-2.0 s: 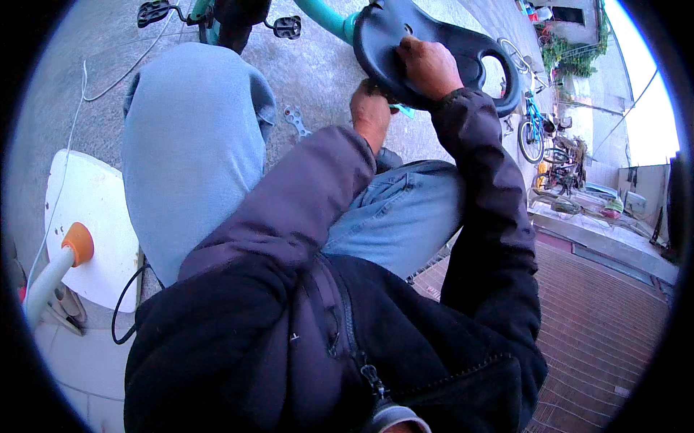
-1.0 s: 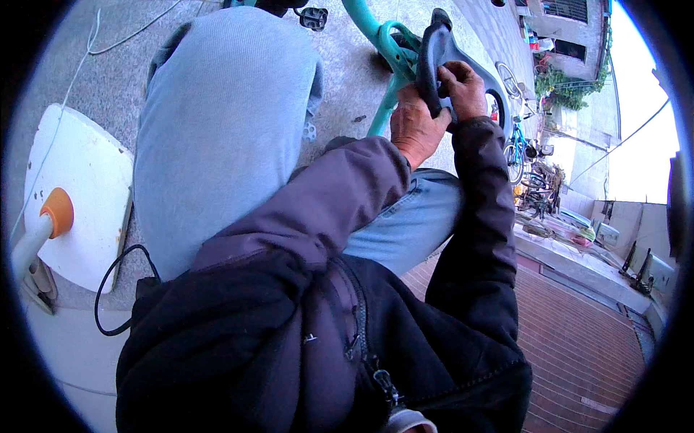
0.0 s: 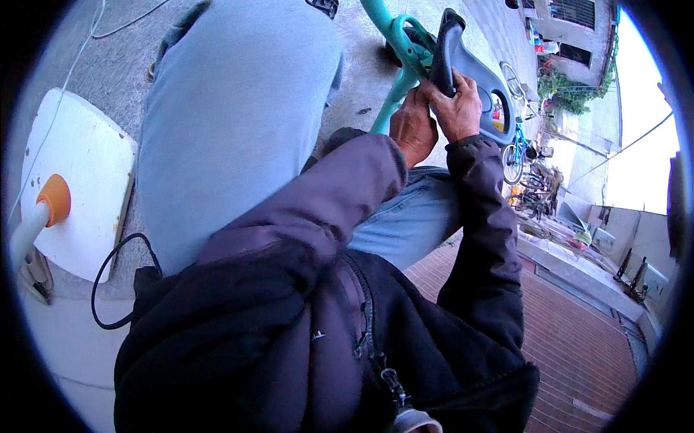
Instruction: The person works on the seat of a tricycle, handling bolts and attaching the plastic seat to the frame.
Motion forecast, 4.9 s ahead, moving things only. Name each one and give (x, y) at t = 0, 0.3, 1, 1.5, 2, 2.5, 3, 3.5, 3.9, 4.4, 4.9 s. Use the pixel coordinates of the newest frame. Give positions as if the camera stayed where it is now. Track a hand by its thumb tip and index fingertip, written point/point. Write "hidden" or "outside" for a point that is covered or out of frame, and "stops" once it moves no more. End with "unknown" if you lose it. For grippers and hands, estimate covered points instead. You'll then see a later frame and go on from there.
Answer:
black plastic tricycle seat: (466, 69) (461, 65) (465, 64) (461, 66) (462, 61) (460, 62) (456, 59) (459, 65) (461, 67) (462, 68) (462, 73)
left hand: (429, 110)/(427, 90) (406, 75)/(407, 68) (413, 59)/(414, 62) (411, 72)/(411, 70) (400, 65)/(405, 64) (398, 66)/(404, 65) (397, 65)/(403, 65) (397, 66)/(401, 68) (371, 40)/(389, 52) (413, 64)/(402, 62) (421, 72)/(409, 66)
right hand: (423, 85)/(450, 70) (419, 78)/(447, 65) (419, 74)/(443, 55) (413, 94)/(432, 61) (404, 93)/(428, 61) (433, 66)/(433, 60) (422, 61)/(427, 63) (424, 67)/(429, 68) (424, 62)/(426, 61) (424, 65)/(427, 64) (419, 100)/(429, 75)

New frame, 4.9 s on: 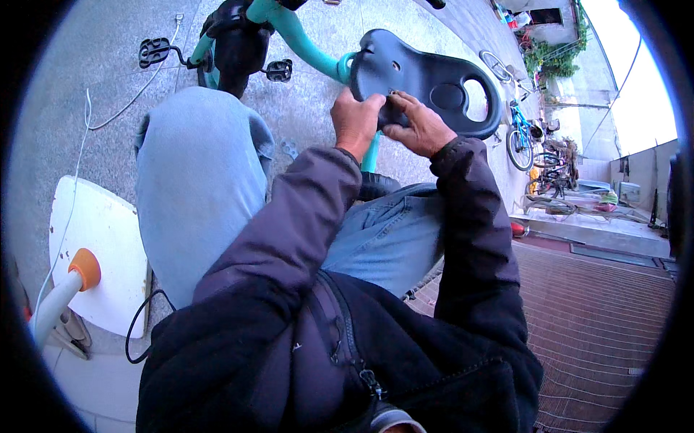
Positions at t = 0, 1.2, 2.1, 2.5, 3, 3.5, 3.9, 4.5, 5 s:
black plastic tricycle seat: (421, 82) (433, 67) (402, 62) (400, 61) (402, 66) (401, 68) (405, 70) (391, 76) (373, 76)
small metal seat bolt: (393, 94) hidden hidden hidden (376, 77) (370, 77) (367, 77) hidden hidden
left hand: (380, 95)/(370, 93) (359, 87)/(365, 81) (360, 93)/(365, 89) (359, 92)/(360, 86) (358, 91)/(362, 87) (356, 95)/(357, 90) (349, 101)/(352, 91) (350, 85)/(349, 77) (330, 86)/(330, 79)
right hand: (386, 123)/(391, 95) (407, 105)/(420, 75) (371, 113)/(377, 77) (364, 108)/(373, 74) (369, 112)/(377, 78) (357, 119)/(370, 80) (342, 116)/(369, 83) (502, 108)/(506, 98) (399, 157)/(392, 156)

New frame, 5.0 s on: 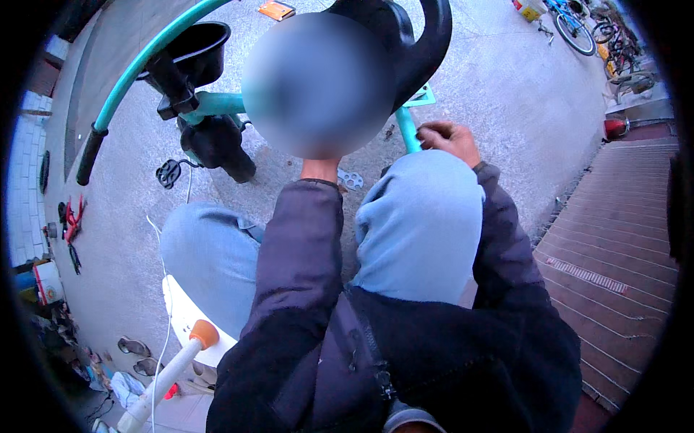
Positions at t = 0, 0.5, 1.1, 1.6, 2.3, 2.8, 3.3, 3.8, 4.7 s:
black plastic tricycle seat: (352, 63) (339, 72) (308, 80) (290, 72) (301, 86) (307, 116) (338, 114) (314, 115) (361, 97)
left hand: (323, 99)/(322, 91) (315, 123)/(316, 115) (299, 122)/(301, 115) (283, 164)/(281, 157) (288, 90)/(314, 74) (284, 88)/(311, 68) (304, 76)/(331, 58) (298, 76)/(322, 57) (303, 79)/(321, 60)
right hand: (422, 130)/(419, 130) (380, 106)/(368, 100) (402, 183)/(401, 175) (397, 201)/(394, 199) (446, 179)/(466, 170) (424, 181)/(423, 152) (447, 157)/(441, 128) (357, 179)/(355, 177) (292, 164)/(294, 160)

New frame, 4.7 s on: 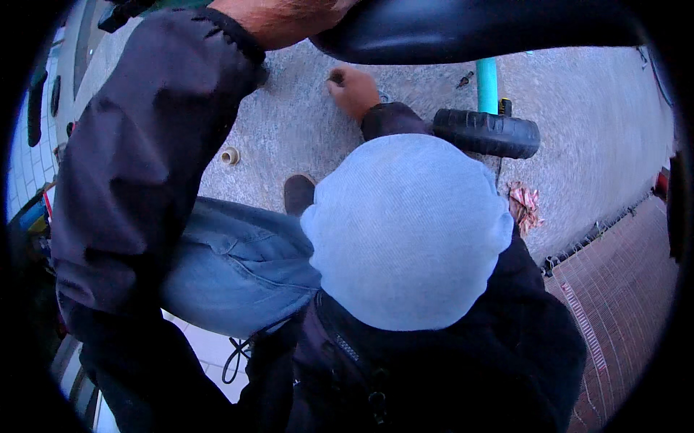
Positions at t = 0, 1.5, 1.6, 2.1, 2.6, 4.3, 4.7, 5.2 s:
black plastic tricycle seat: (445, 27) outside outside outside outside outside outside outside
left hand: outside (330, 7)/outside (329, 7)/outside (321, 14)/outside (324, 19)/outside (353, 18)/outside (353, 17)/outside (364, 18)/outside
right hand: (329, 84)/(333, 79) (404, 15)/outside (405, 14)/outside (405, 5)/outside (368, 31)/(371, 6) (375, 25)/(375, 1) (392, 17)/(381, 0) (401, 17)/outside

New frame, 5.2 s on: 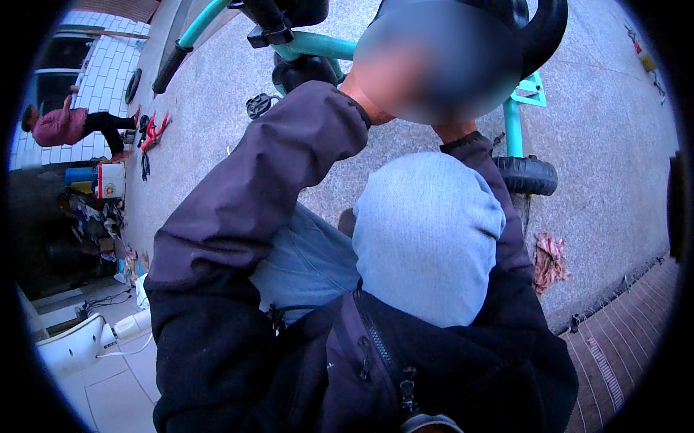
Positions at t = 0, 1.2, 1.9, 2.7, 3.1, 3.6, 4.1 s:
black plastic tricycle seat: (464, 52) (443, 65) (449, 51) stops
left hand: (419, 81)/(425, 57) (399, 75)/(433, 55) (391, 76)/(426, 52) stops
right hand: (446, 84)/(435, 69) (421, 93)/(423, 69) (425, 84)/(424, 61) (424, 87)/(425, 66) (417, 85)/(419, 65) (444, 73)/(428, 59) (419, 83)/(419, 63)

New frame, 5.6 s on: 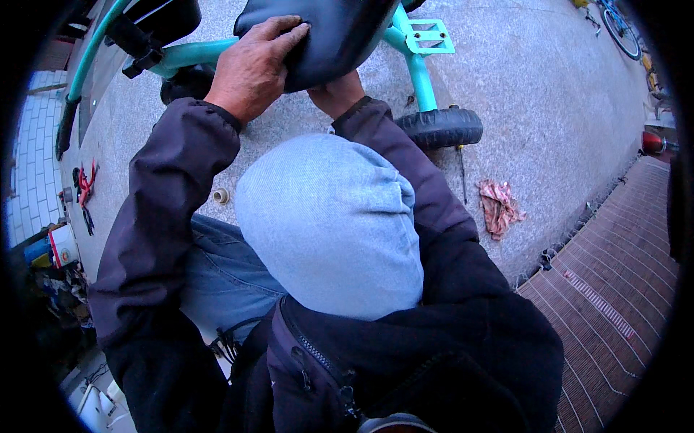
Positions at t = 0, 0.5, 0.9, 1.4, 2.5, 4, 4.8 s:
right hand: (302, 66)/(302, 43) (299, 85)/(302, 54) (304, 81)/(300, 54) (306, 73)/(302, 50) (307, 64)/(305, 42) (316, 52)/(305, 36) (299, 59)/(297, 35)

